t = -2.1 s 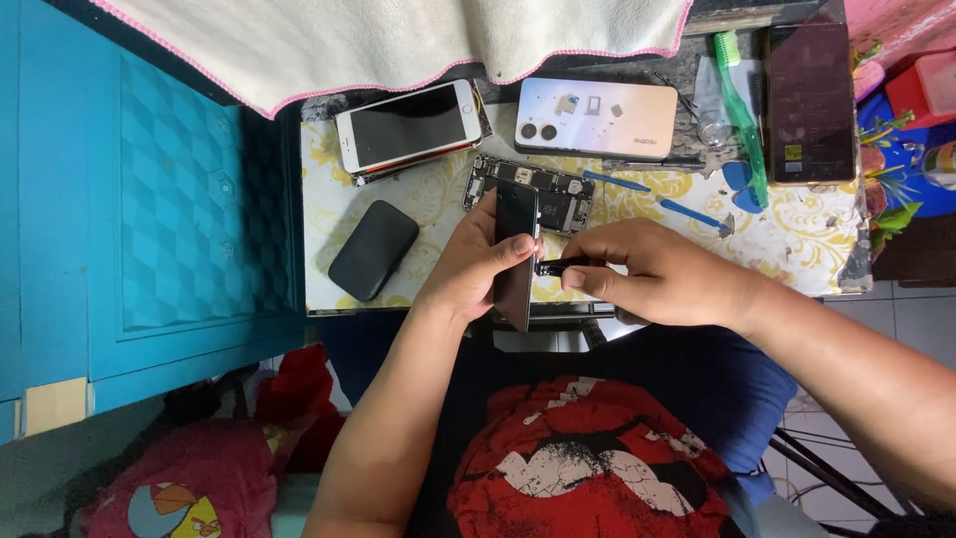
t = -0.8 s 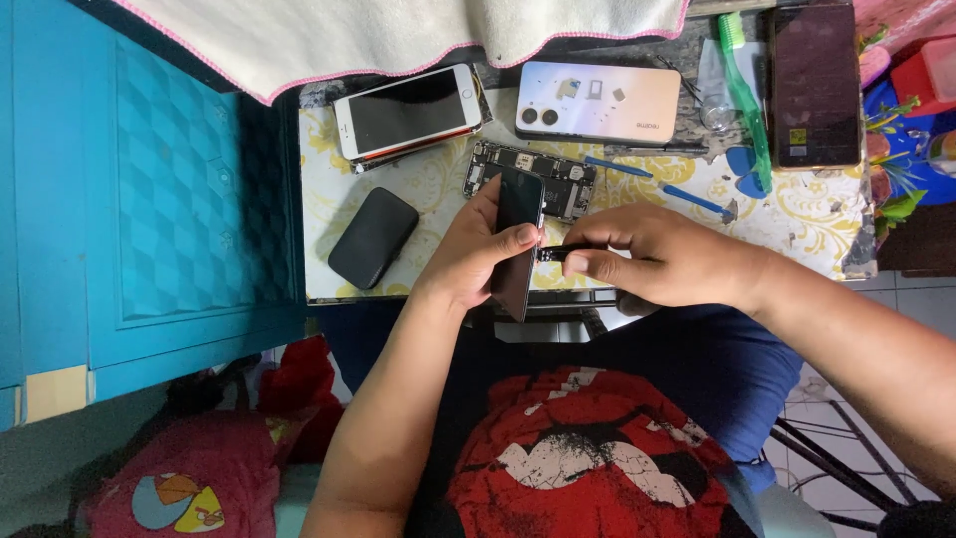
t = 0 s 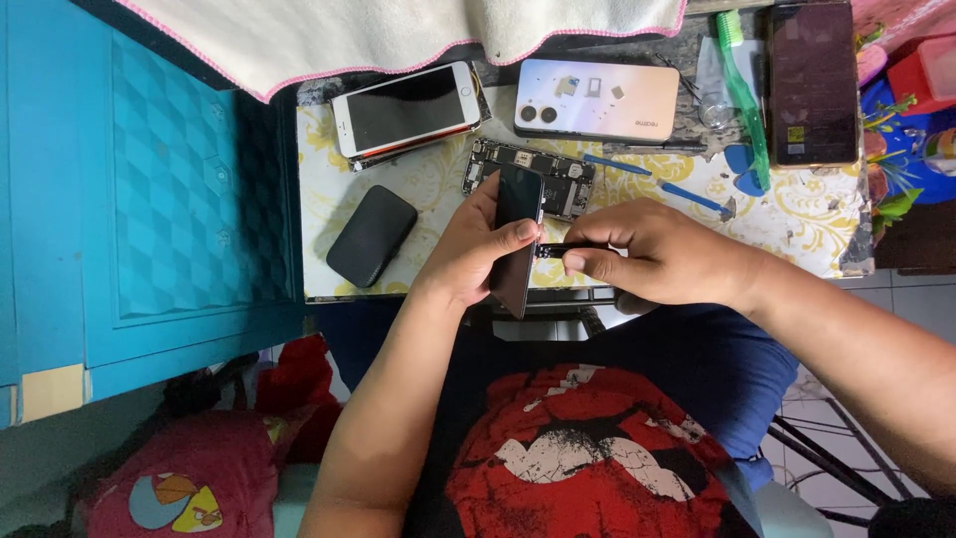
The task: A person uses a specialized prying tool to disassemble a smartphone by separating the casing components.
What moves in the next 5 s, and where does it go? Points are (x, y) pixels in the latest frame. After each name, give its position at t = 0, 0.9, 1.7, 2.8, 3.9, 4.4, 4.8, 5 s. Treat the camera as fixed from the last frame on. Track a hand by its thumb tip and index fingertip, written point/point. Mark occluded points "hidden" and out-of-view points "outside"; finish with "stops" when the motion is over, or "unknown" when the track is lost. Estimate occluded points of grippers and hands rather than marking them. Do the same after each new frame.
right hand: (572, 246)/(560, 260) (579, 244)/(573, 266) (567, 242)/(560, 262) (568, 245)/(548, 259) (576, 229)/(583, 268) (571, 221)/(582, 267) (566, 230)/(565, 275) (565, 230)/(578, 276)

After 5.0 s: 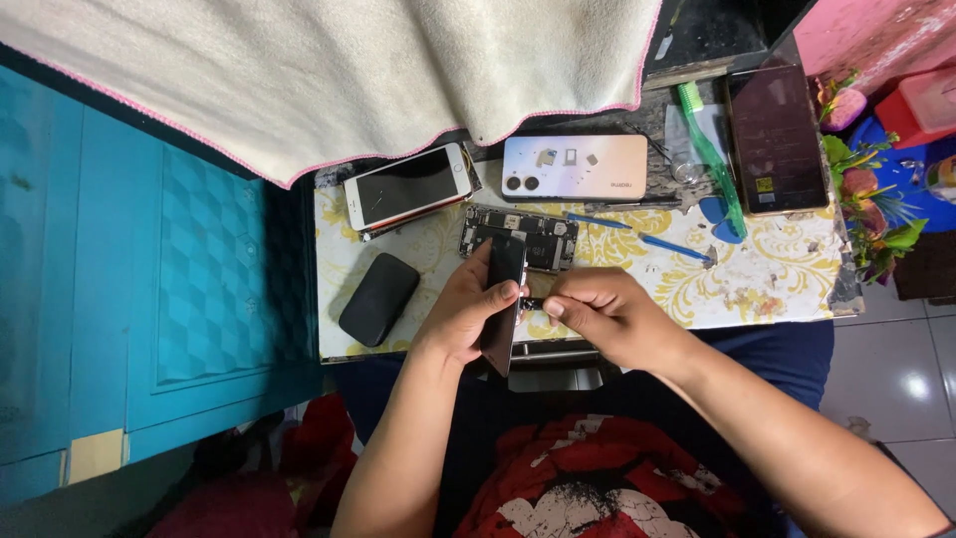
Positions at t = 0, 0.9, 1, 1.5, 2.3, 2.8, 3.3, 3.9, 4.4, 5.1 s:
right hand: (545, 292)/(562, 333) (533, 294)/(524, 331) (535, 296)/(527, 332) (543, 294)/(559, 333) (546, 290)/(552, 326) (551, 299)/(556, 330) (546, 295)/(553, 329) (548, 292)/(567, 329) (554, 301)/(562, 333) (546, 303)/(560, 344)

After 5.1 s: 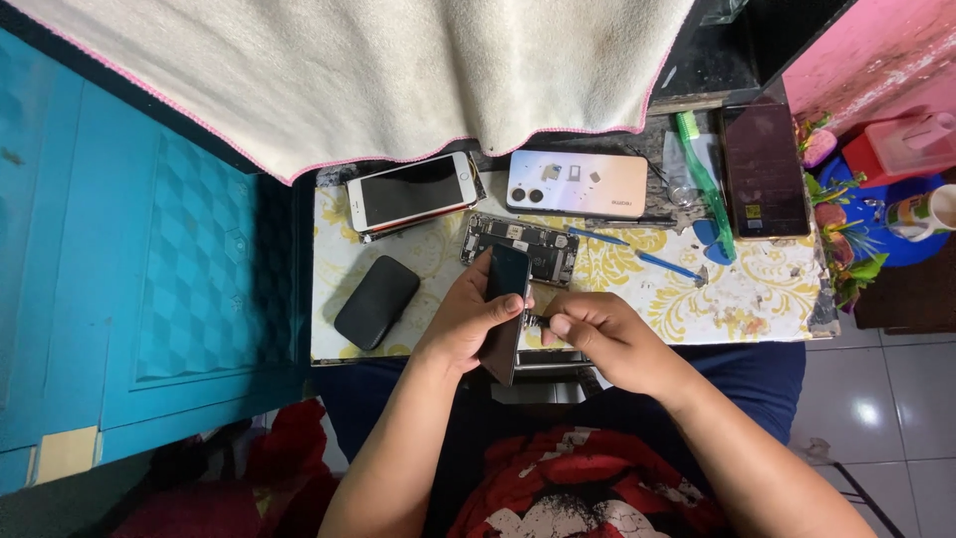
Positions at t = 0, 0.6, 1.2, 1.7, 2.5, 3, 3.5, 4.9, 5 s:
black phone screen assembly: (503, 314) (505, 314) (503, 313) (505, 317) (501, 314) (500, 315) (518, 350) stops
small black metal clipper tool: (542, 321) (540, 324) (541, 320) (536, 328) (547, 329) (548, 325) (563, 361) (585, 373) (582, 364)
left hand: (526, 297)/(520, 272) (529, 299)/(520, 273) (527, 292)/(511, 269) (524, 300)/(524, 275) (531, 312)/(516, 267) (536, 303)/(514, 266) (541, 328)/(539, 289) (556, 351)/(536, 292) (550, 340)/(531, 287)
right hand: (554, 310)/(566, 351) (545, 314)/(576, 350) (547, 309)/(570, 345) (548, 323)/(547, 357) (552, 328)/(564, 353) (559, 318)/(572, 354) (571, 342)/(553, 378) (593, 345)/(574, 385) (594, 341)/(576, 384)

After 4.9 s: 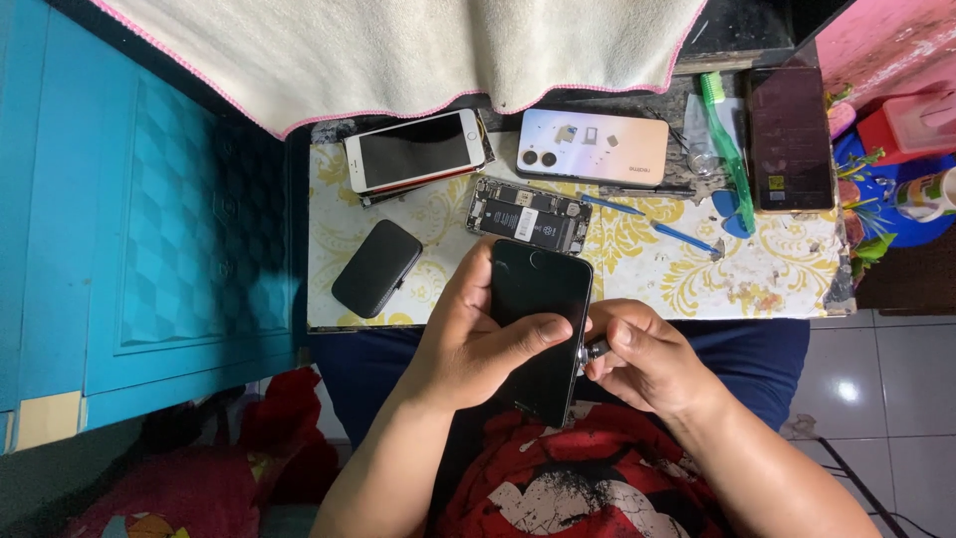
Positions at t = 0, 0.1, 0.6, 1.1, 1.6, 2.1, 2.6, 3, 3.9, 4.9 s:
black phone screen assembly: (538, 332) (536, 324) (523, 305) (533, 318) (519, 302) (519, 305) (518, 309) (513, 306) (517, 307) (526, 323)
small black metal clipper tool: (596, 350) (592, 341) (589, 318) (605, 347) (605, 310) (595, 306) (594, 314) (595, 314) (637, 309) (673, 342)
left hand: (574, 327)/(553, 263) (566, 315)/(547, 259) (561, 293)/(541, 250) (544, 314)/(536, 273) (539, 279)/(522, 251) (537, 281)/(520, 256) (557, 301)/(528, 273) (544, 316)/(503, 292) (529, 298)/(508, 264) (533, 335)/(513, 290)
right hand: (607, 321)/(583, 362) (607, 318)/(585, 361) (606, 311)/(574, 334) (620, 346)/(631, 370) (605, 329)/(593, 309) (592, 321)/(585, 291) (592, 321)/(586, 303) (588, 328)/(617, 333) (643, 319)/(606, 338) (577, 362)/(639, 366)

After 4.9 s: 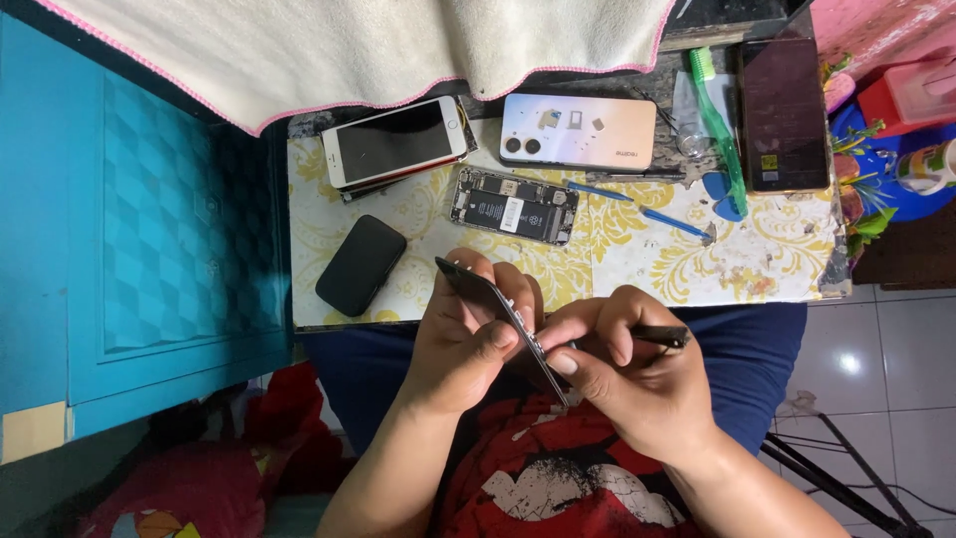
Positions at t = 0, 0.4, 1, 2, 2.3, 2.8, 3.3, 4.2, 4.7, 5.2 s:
black phone screen assembly: (505, 320) (507, 322) (518, 328) (503, 283) (497, 280) (514, 281) (540, 277) (540, 268) (524, 253) (529, 276)
small black metal clipper tool: (657, 335) (649, 314) (639, 299) (624, 364) (610, 355) (645, 304) (651, 387) (618, 393) (624, 333) (610, 318)
left hand: (512, 333)/(490, 286) (524, 336)/(498, 287) (532, 346)/(515, 293) (518, 279)/(493, 263) (524, 270)/(494, 254) (497, 262)/(475, 236) (534, 314)/(458, 203) (528, 305)/(461, 198) (507, 278)/(446, 196) (530, 315)/(512, 237)
right hand: (559, 358)/(623, 360) (562, 351)/(618, 349) (560, 355)/(621, 344) (560, 313)/(609, 347) (549, 303)/(592, 337) (554, 309)/(618, 315) (587, 321)/(633, 352) (582, 329)/(602, 347) (552, 319)/(607, 313) (554, 316)/(592, 326)

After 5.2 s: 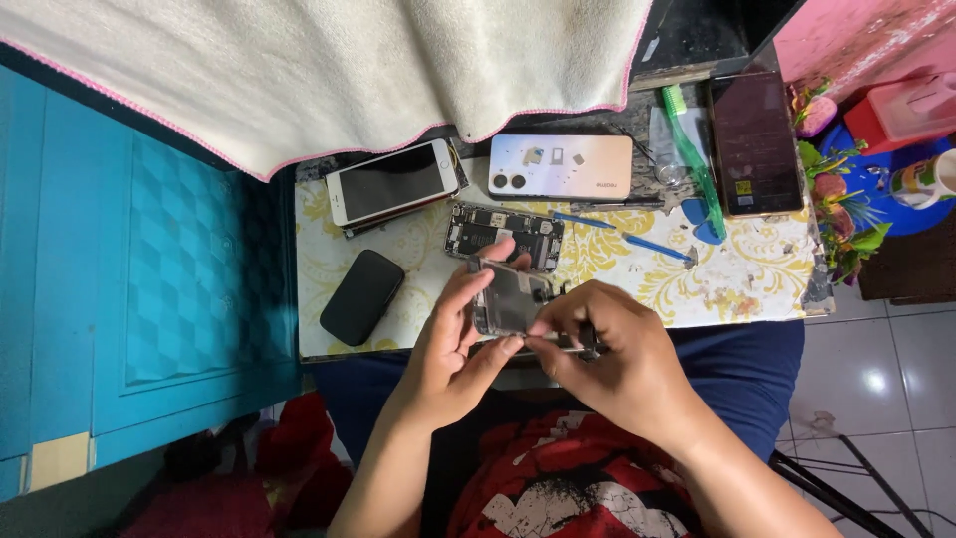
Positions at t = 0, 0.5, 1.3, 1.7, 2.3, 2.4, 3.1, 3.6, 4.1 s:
black phone screen assembly: (511, 302) (504, 306) (500, 317) (492, 323) (498, 321) (496, 319) (497, 313) (488, 305) (477, 321)
small black metal clipper tool: (587, 339) (592, 340) (602, 327) (537, 350) (562, 333) (566, 338) (563, 313) (559, 304) (533, 320)
left hand: (515, 338)/(493, 266) (499, 350)/(477, 286) (494, 342)/(454, 242) (482, 311)/(465, 233) (503, 309)/(474, 235) (508, 311)/(466, 234) (516, 313)/(462, 224) (510, 307)/(489, 269) (484, 310)/(478, 265)
right hand: (536, 338)/(570, 347) (530, 354)/(543, 333) (576, 328)/(584, 341) (562, 326)/(544, 338) (520, 346)/(510, 331) (516, 341)/(515, 330) (518, 330)/(519, 329) (514, 318)/(516, 313) (545, 333)/(531, 309)

